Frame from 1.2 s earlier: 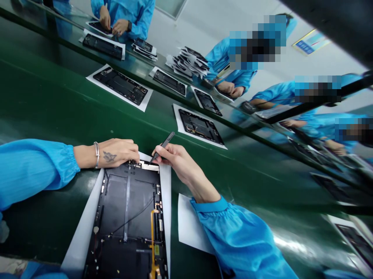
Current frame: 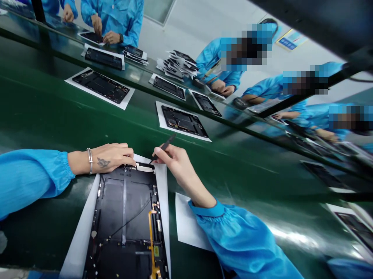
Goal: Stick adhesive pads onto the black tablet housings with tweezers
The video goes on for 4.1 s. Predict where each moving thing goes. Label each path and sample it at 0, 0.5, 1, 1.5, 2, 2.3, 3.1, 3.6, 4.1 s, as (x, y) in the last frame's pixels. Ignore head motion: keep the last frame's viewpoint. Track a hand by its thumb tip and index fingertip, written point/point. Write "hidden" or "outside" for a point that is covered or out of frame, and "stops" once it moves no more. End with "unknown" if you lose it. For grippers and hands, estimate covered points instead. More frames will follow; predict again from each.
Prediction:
black tweezers: (163, 149) (155, 159) (154, 161) (177, 161) (174, 161) (179, 159) (137, 168) (150, 166) (160, 177)
left hand: (123, 161)/(134, 167) (123, 161)/(133, 168) (123, 161)/(132, 168) (125, 163)/(135, 169) (123, 162)/(137, 169) (130, 164)/(146, 169) (121, 162)/(133, 172) stops
right hand: (150, 148)/(153, 157) (144, 159)/(141, 165) (143, 160)/(139, 166) (169, 158)/(164, 163) (165, 158)/(160, 165) (170, 156)/(165, 159) (142, 167)/(139, 170) (155, 168)/(153, 173) (157, 177)/(145, 174)

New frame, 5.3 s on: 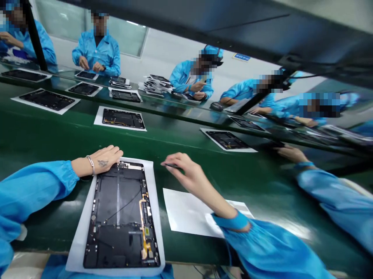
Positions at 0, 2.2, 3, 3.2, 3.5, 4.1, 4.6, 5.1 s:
black tweezers: (171, 165) (246, 195) (228, 183) (227, 183) (225, 185) (257, 177) (152, 149) (150, 155)
black tablet housing on white liner: (121, 215) (139, 118) stops
black tablet housing on white liner: (122, 119) hidden (119, 206) (119, 206) (119, 206) (119, 206) (122, 215) (122, 213)
white backing sheet with pads: (199, 215) (199, 215) (210, 213) (209, 212) (208, 212) (210, 213) (178, 210) (178, 210)
silver adhesive pad: hidden hidden (214, 197) (214, 197) (213, 199) (228, 184) (139, 164) (141, 170)
right hand: (167, 167)/(162, 169) (241, 191)/(226, 189) (221, 179)/(216, 186) (221, 180)/(216, 187) (221, 181)/(216, 188) (257, 171)/(247, 179) (146, 145)/(148, 156) (143, 150)/(149, 162)

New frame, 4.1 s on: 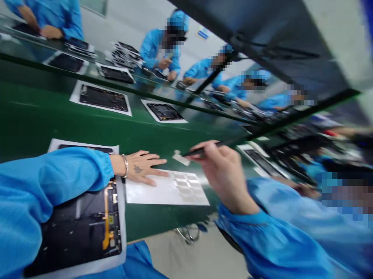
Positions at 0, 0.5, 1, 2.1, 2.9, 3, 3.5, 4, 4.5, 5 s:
black tweezers: (202, 150) (113, 132) (112, 139) (110, 137) (110, 138) (110, 137) (110, 137) (110, 141) (107, 148) (117, 140)
white backing sheet with pads: (167, 188) (137, 190) stops
silver adhesive pad: (181, 159) (101, 151) (106, 157) (106, 157) (107, 157) (107, 157) (107, 158) (102, 157) stops
left hand: (154, 180)/(165, 172) (82, 155)/(90, 154) (86, 158)/(92, 159) (86, 158)/(92, 159) (86, 157)/(93, 159) (87, 157)/(93, 159) (84, 157)/(94, 158) (81, 157)/(94, 157) (82, 157)/(93, 157) (88, 157)/(95, 159)
right hand: (203, 145)/(195, 153) (104, 128)/(111, 140) (103, 134)/(113, 147) (101, 134)/(112, 145) (100, 134)/(111, 145) (100, 134)/(111, 145) (100, 134)/(110, 145) (101, 139)/(104, 146) (97, 147)/(98, 155) (109, 140)/(111, 147)

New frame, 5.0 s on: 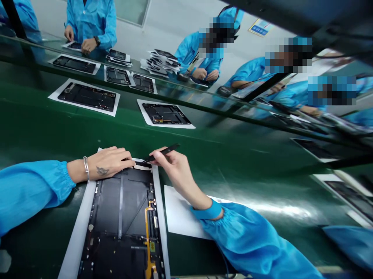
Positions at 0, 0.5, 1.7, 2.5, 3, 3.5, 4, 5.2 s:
black tweezers: (160, 153) (170, 157) (140, 162) (141, 165) (153, 176) (149, 166) (175, 160) (195, 203)
black tablet housing on white liner: (122, 221) (122, 221) (122, 221) (122, 221) (122, 221) (122, 221) (122, 220) (212, 113)
white backing sheet with pads: (188, 216) (188, 216) (188, 216) (188, 216) (188, 216) (188, 216) (188, 216) (227, 213)
left hand: (126, 165)/(131, 167) (127, 165)/(134, 167) (120, 162)/(132, 166) (122, 165)/(132, 169) (122, 165)/(132, 169) (122, 164)/(132, 167) (118, 156)/(117, 158) unknown
right hand: (153, 152)/(150, 158) (163, 153)/(159, 160) (140, 164)/(138, 168) (148, 167)/(147, 171) (156, 182)/(144, 175) (142, 166)/(140, 169) (167, 160)/(162, 162) (202, 201)/(186, 196)

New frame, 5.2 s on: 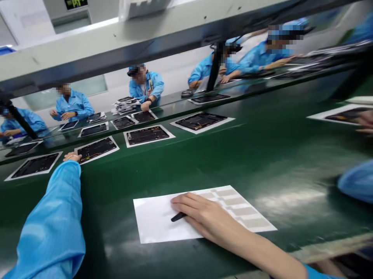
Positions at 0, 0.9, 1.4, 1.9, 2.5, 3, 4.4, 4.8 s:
black tweezers: (180, 216) (247, 192) (241, 197) (236, 193) (229, 191) (247, 181) (126, 181) (126, 181)
white backing sheet with pads: (201, 215) (186, 214) (181, 214) (183, 192) (184, 192) (195, 201) (165, 195) (165, 195)
silver adhesive pad: hidden hidden hidden (217, 207) (218, 210) (209, 189) (120, 198) (120, 199)
right hand: (184, 211)/(170, 211) (235, 191)/(231, 187) (229, 196)/(230, 199) (224, 190)/(226, 196) (216, 191)/(222, 198) (236, 177)/(235, 183) (118, 179)/(131, 190) (118, 179)/(131, 190)

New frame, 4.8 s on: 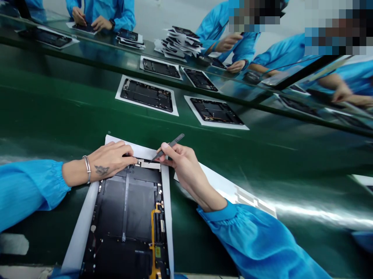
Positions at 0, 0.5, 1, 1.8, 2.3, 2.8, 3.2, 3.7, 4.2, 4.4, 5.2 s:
black tweezers: (168, 148) (167, 148) (168, 147) (161, 155) (161, 158) (165, 151) stops
right hand: (161, 142)/(164, 159) (160, 142)/(164, 159) (158, 144)/(158, 154) (149, 155)/(145, 162) (149, 157)/(145, 162) (156, 148)/(152, 155) (158, 147)/(156, 155) (159, 146)/(158, 156) (157, 146)/(158, 157) stops

